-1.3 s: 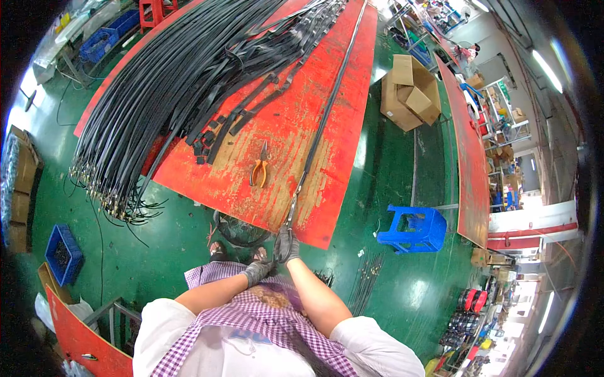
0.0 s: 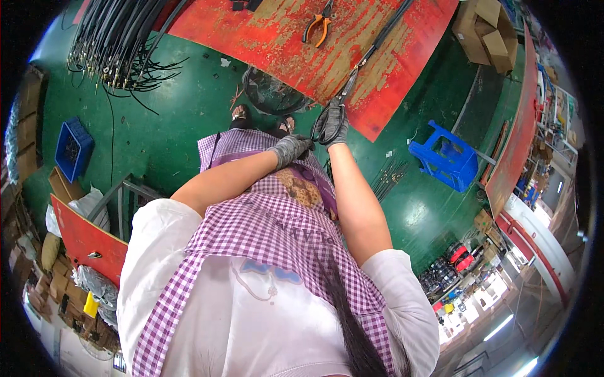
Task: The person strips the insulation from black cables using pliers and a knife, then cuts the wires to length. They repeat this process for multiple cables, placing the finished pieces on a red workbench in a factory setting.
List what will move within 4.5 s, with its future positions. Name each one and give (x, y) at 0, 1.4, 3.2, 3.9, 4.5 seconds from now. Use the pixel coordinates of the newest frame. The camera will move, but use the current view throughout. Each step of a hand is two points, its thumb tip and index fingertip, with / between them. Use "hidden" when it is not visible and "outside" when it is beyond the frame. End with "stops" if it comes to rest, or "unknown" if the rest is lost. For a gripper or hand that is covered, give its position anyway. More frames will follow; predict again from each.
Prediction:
large black-handled scissors: (336, 109) (348, 149) (283, 31) stops
long black sleeved cable assembly: (389, 28) (393, 22) outside outside hidden
thin black wire from a coil: (312, 139) (313, 119) (340, 99) (337, 84) (351, 76)
left hand: (309, 143)/(312, 148) (303, 139)/(304, 140) (343, 57)/(339, 49) (394, 22)/(395, 28) unknown
right hand: (337, 99)/(330, 109) (343, 157)/(343, 154) (326, 117)/(329, 107) (349, 111)/(348, 110) (344, 88)/(343, 90)

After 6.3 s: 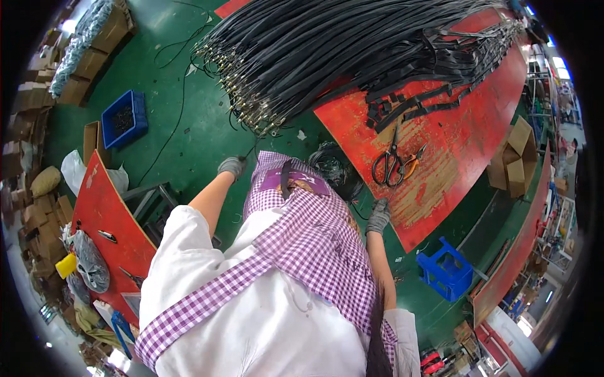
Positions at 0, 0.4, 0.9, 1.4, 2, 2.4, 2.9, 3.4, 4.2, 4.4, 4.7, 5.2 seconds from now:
long flat black sleeve: hidden hidden hidden hidden hidden hidden (441, 56) (533, 108) (487, 122) (483, 128) (485, 132) (474, 132)
left hand: (245, 159)/(243, 159) (259, 140)/(254, 136) (268, 133)/(264, 132) (261, 136)/(252, 133) (385, 172)/(388, 174) (374, 130)/(374, 126) (368, 136)/(369, 131) (369, 131)/(369, 126) (367, 130)/(369, 126) (368, 145)/(368, 143) (364, 185)/(363, 182) (379, 254)/(383, 253)
right hand: (385, 198)/(376, 203) (382, 204)/(373, 208) (381, 204)/(372, 208) (368, 206)/(372, 200) (346, 192)/(355, 180) (406, 143)/(407, 144) (445, 54)/(442, 57) (540, 136)/(536, 139) (434, 192)/(440, 189) (422, 195)/(431, 192) (407, 198)/(417, 194) (376, 264)/(378, 257)

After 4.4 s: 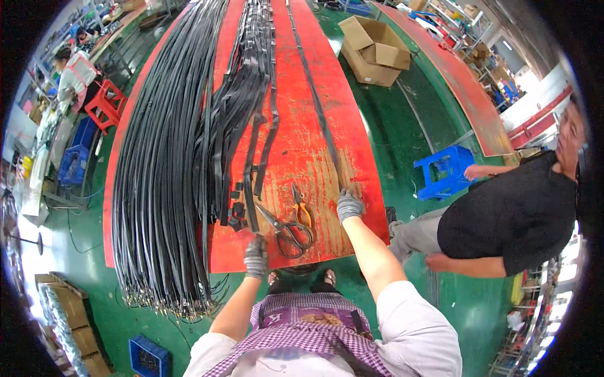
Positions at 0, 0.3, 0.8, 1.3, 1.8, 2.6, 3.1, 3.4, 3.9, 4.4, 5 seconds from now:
long flat black sleeve: (314, 94) (319, 95) (321, 108) stops
thin black wire from a coil: hidden hidden hidden hidden hidden hidden (417, 294) (403, 278) (401, 274) (429, 270) (394, 273)
black cable with ring terminal: hidden hidden hidden hidden hidden hidden hidden (404, 303) (408, 300) (431, 278) (402, 288)
left hand: (262, 244)/(262, 241) (291, 271)/(289, 268) (362, 286)/(365, 281) (371, 330)/(372, 328) (394, 333)/(393, 329) (423, 289)/(419, 286) (418, 284)/(414, 284) (408, 291)/(405, 290) (409, 287)/(405, 287) (435, 254)/(431, 250) (401, 285)/(400, 285)
right hand: (344, 202)/(347, 190) (338, 219)/(340, 206) (372, 290)/(368, 282) (385, 331)/(384, 329) (404, 334)/(405, 328) (431, 326)/(427, 327) (419, 311)/(415, 313) (403, 302)/(402, 304) (410, 299)/(409, 300) (428, 294)/(426, 291) (415, 266)/(417, 265)

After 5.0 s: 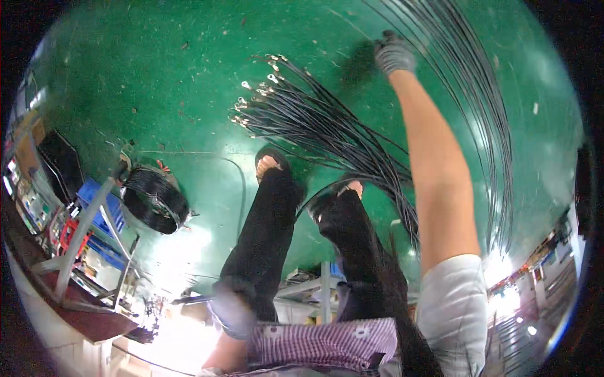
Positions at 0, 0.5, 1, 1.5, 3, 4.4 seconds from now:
thin black wire from a coil: (243, 181) (201, 176) hidden hidden outside hidden
black cable with ring terminal: (316, 193) (272, 196) outside outside outside hidden
thin gray cable with brass fitting: (401, 40) (330, 86) outside hidden hidden hidden
left hand: (213, 295)/(220, 287) (234, 271)/(235, 262) outside outside unknown
right hand: (380, 42)/(388, 34) (346, 101)/(354, 96) outside outside outside unknown

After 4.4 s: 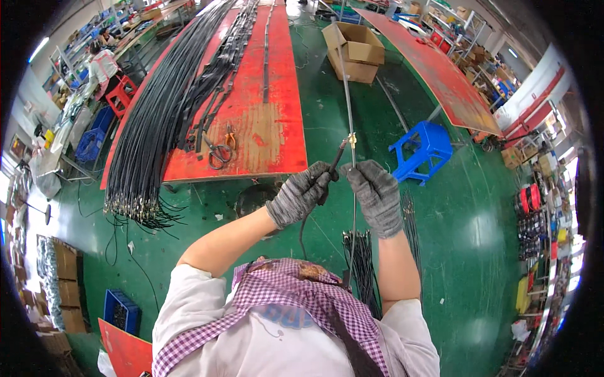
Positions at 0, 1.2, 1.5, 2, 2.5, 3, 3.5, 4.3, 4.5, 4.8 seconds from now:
thin black wire from a coil: hidden hidden hidden (296, 209) (313, 205) hidden hidden hidden hidden hidden
black cable with ring terminal: (319, 188) (329, 217) (333, 208) (334, 204) (342, 201) (350, 216) (337, 225) (252, 178) (240, 173) (240, 170)
thin gray cable with brass fitting: (353, 139) (369, 139) (362, 140) (363, 141) (367, 145) (382, 139) (367, 139) (248, 135) (239, 138) (238, 139)
left hand: (328, 178)/(334, 180) (338, 199)/(353, 169) (346, 182)/(352, 181) (374, 176)/(387, 167) (356, 173)/(361, 174) (369, 159)/(377, 164) (360, 158)/(362, 147) (252, 151)/(257, 149) (243, 155)/(246, 150) (239, 153)/(244, 150)
right hand: (353, 172)/(352, 164) (368, 152)/(360, 150) (359, 154)/(354, 152) (360, 152)/(354, 147) (365, 157)/(358, 158) (383, 153)/(367, 148) (363, 148)/(353, 147) (247, 138)/(245, 143) (237, 140)/(235, 145) (233, 140)/(233, 144)

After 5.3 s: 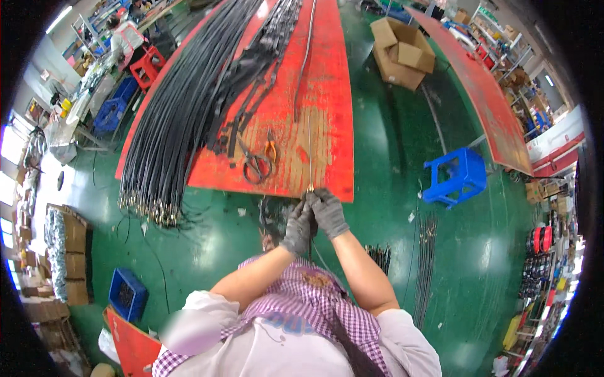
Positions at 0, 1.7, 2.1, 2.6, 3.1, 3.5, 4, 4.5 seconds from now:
black cable with ring terminal: (311, 236) (243, 153) (266, 179) (283, 171) (296, 179) (289, 187) (279, 179) (254, 206)
thin gray cable with brass fitting: (311, 189) (232, 117) (267, 170) (286, 160) (298, 165) (292, 162) (284, 168) (261, 198)
metal pull wire with green loop: hidden (295, 140) (295, 147) (291, 155) (300, 172) (298, 169) (295, 162) (299, 166)
left hand: (310, 208)/(320, 200) (232, 127)/(238, 132) (266, 177)/(269, 181) (282, 166)/(287, 172) (298, 172)/(303, 177) (294, 170)/(295, 175) (280, 176)/(282, 182) (254, 204)/(254, 210)
right hand: (311, 196)/(306, 197) (291, 143)/(299, 144) (301, 141)/(301, 143) (282, 218)/(274, 210) (305, 189)/(312, 184) (302, 183)/(305, 179) (308, 156)/(302, 156) (293, 167)/(297, 162)

